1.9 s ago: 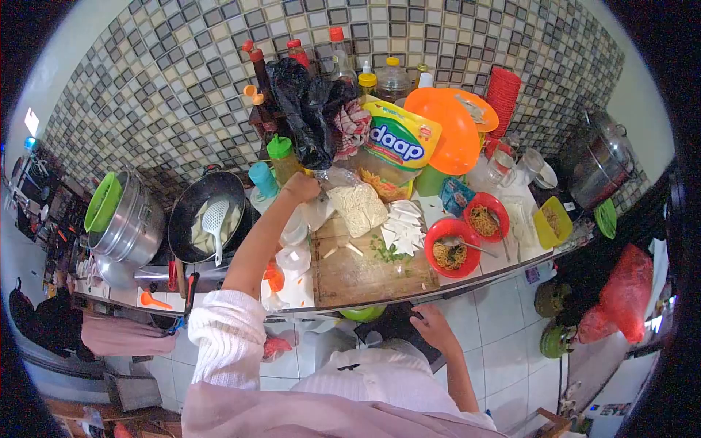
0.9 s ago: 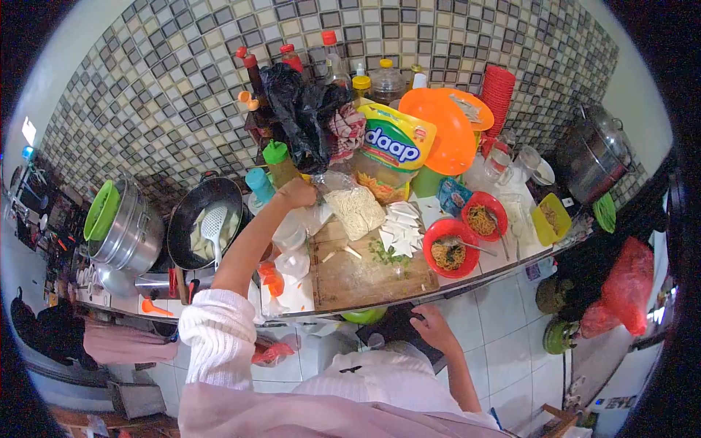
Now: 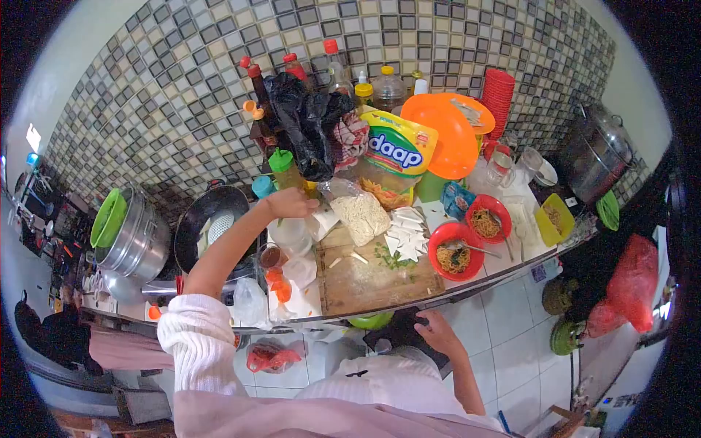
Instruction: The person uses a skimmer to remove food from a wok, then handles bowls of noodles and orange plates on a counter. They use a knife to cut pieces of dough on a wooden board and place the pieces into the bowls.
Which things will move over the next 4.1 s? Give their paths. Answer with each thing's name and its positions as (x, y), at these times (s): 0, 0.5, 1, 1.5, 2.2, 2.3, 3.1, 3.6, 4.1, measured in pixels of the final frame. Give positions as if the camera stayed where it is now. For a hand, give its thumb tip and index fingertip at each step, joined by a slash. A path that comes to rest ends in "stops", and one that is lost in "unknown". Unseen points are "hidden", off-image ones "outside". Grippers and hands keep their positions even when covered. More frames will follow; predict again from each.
white dough wrapper sheet: (324, 223) (326, 225) (344, 248) (364, 290) stops
left hand: (306, 211)/(310, 206) (287, 203)/(288, 200) (338, 240)/(333, 233) (342, 271)/(338, 263) (365, 309)/(348, 283) stops
right hand: (417, 327)/(420, 313) (419, 329)/(423, 316) (376, 276)/(388, 247) (381, 278)/(383, 262) (531, 258)/(531, 257) (535, 261)/(535, 259) (465, 274)/(474, 276) (426, 207)/(424, 208) (418, 192)/(418, 196)

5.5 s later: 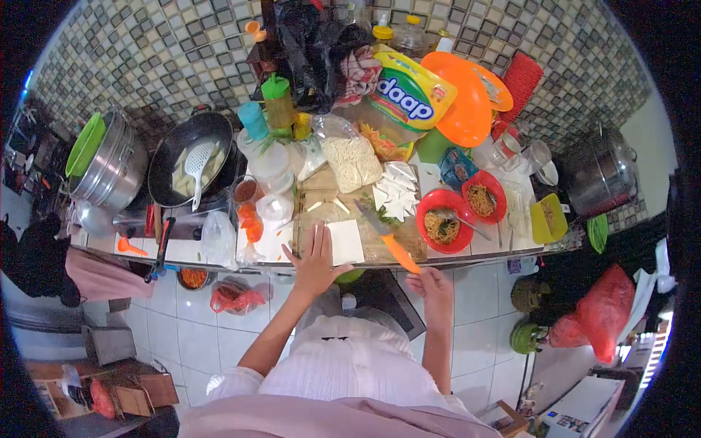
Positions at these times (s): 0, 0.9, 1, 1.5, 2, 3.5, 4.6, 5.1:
knife with orange handle: (389, 239) (377, 244) (389, 245) (354, 256) (346, 255) (346, 260) (345, 253) (344, 246)
left hand: (349, 264)/(323, 231) (338, 267)/(338, 245) (341, 264)/(340, 244) (332, 245)/(326, 225) stops
right hand: (426, 270)/(418, 271) (378, 269)/(379, 265) (382, 270)/(382, 265) (357, 278)/(364, 271) (347, 275)/(356, 269) (342, 281)/(355, 285) (341, 274)/(353, 278) (341, 263)/(353, 265)

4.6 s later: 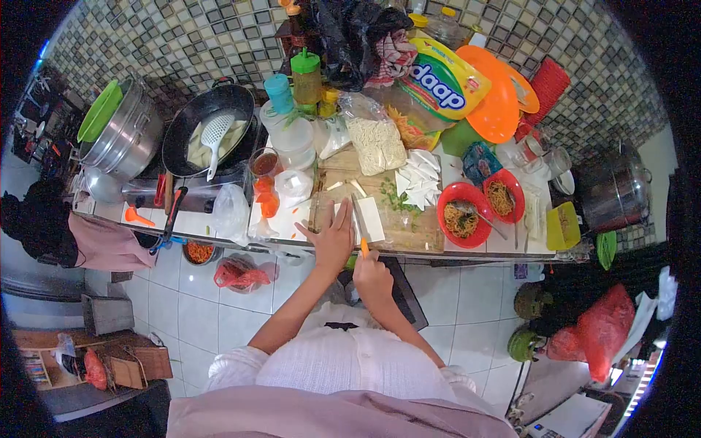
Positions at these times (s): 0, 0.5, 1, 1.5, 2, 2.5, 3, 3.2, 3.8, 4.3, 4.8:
white dough wrapper sheet: (363, 220) (363, 220) (370, 225) (368, 226) (371, 219) (376, 206) (370, 203) (370, 204) (366, 213) stops
rectangular half of dough wrapper: hidden hidden hidden hidden hidden hidden hidden hidden (381, 186) (398, 174) (398, 174)
knife with orange handle: (363, 237) (364, 231) (430, 268) (428, 263) (422, 263) (414, 267) (393, 243) (392, 242) (395, 242) (441, 256) (407, 260)
left hand: (349, 225)/(348, 203) (349, 227)/(349, 205) (373, 224)/(363, 194) (375, 231)/(360, 194) (381, 211)/(373, 193) (381, 188)/(377, 187) (383, 180)/(380, 181) (389, 180)/(383, 181) (395, 173)/(387, 175) (375, 201)/(371, 189) (365, 226)/(358, 203)
right hand: (357, 258)/(369, 263) (359, 246)/(370, 250) (424, 284)/(417, 293) (421, 279)/(416, 286) (416, 278)/(414, 286) (403, 282)/(401, 275) (381, 249)/(373, 252) (382, 248)/(382, 260) (383, 247)/(383, 260) (424, 257)/(419, 267) (398, 265)/(394, 279)

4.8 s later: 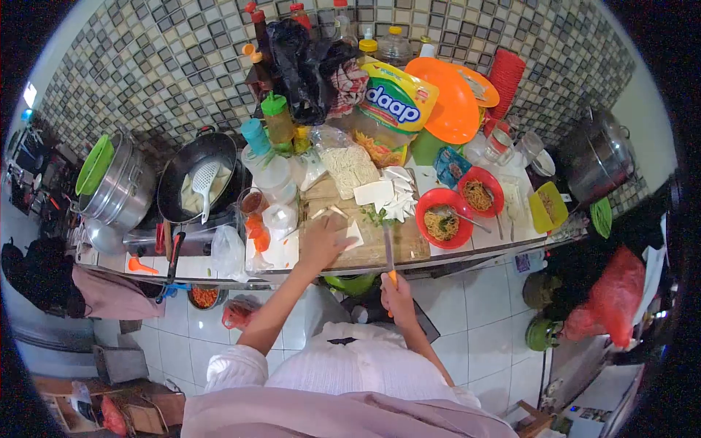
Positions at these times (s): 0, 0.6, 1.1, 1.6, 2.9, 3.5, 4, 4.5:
white dough wrapper sheet: (350, 235) (340, 239) (340, 239) (340, 239) (318, 249) (339, 229) (351, 216) (361, 209)
knife with orange handle: (391, 268) (352, 257) (351, 256) (351, 259) (344, 221) (351, 222) stops
metal spoon: (512, 222) (512, 222) (512, 222) (512, 222) (512, 222) (515, 221) (532, 212) (526, 206)
left hand: (349, 245)/(339, 225) (322, 260)/(315, 239) (338, 246)/(331, 227) (337, 246)/(331, 228) (315, 254)/(316, 255) (339, 233)/(338, 224) (352, 219)/(350, 210) (356, 210)/(360, 203)
right hand: (386, 276)/(384, 289) (348, 269)/(358, 276) (348, 267)/(355, 274) (347, 270)/(356, 279) (361, 235)/(369, 216) (512, 234)/(508, 238) (543, 213)/(540, 217) (536, 212)/(532, 214)

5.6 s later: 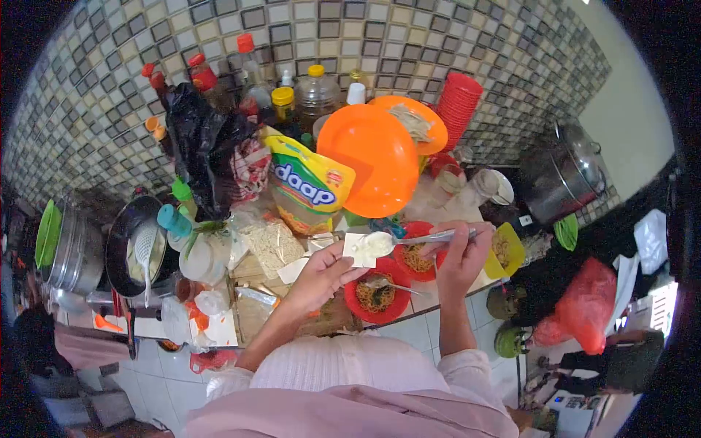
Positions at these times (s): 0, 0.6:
metal spoon: (414, 240) (389, 271)
right hand: (464, 225)/(458, 229) (426, 290)/(416, 276)

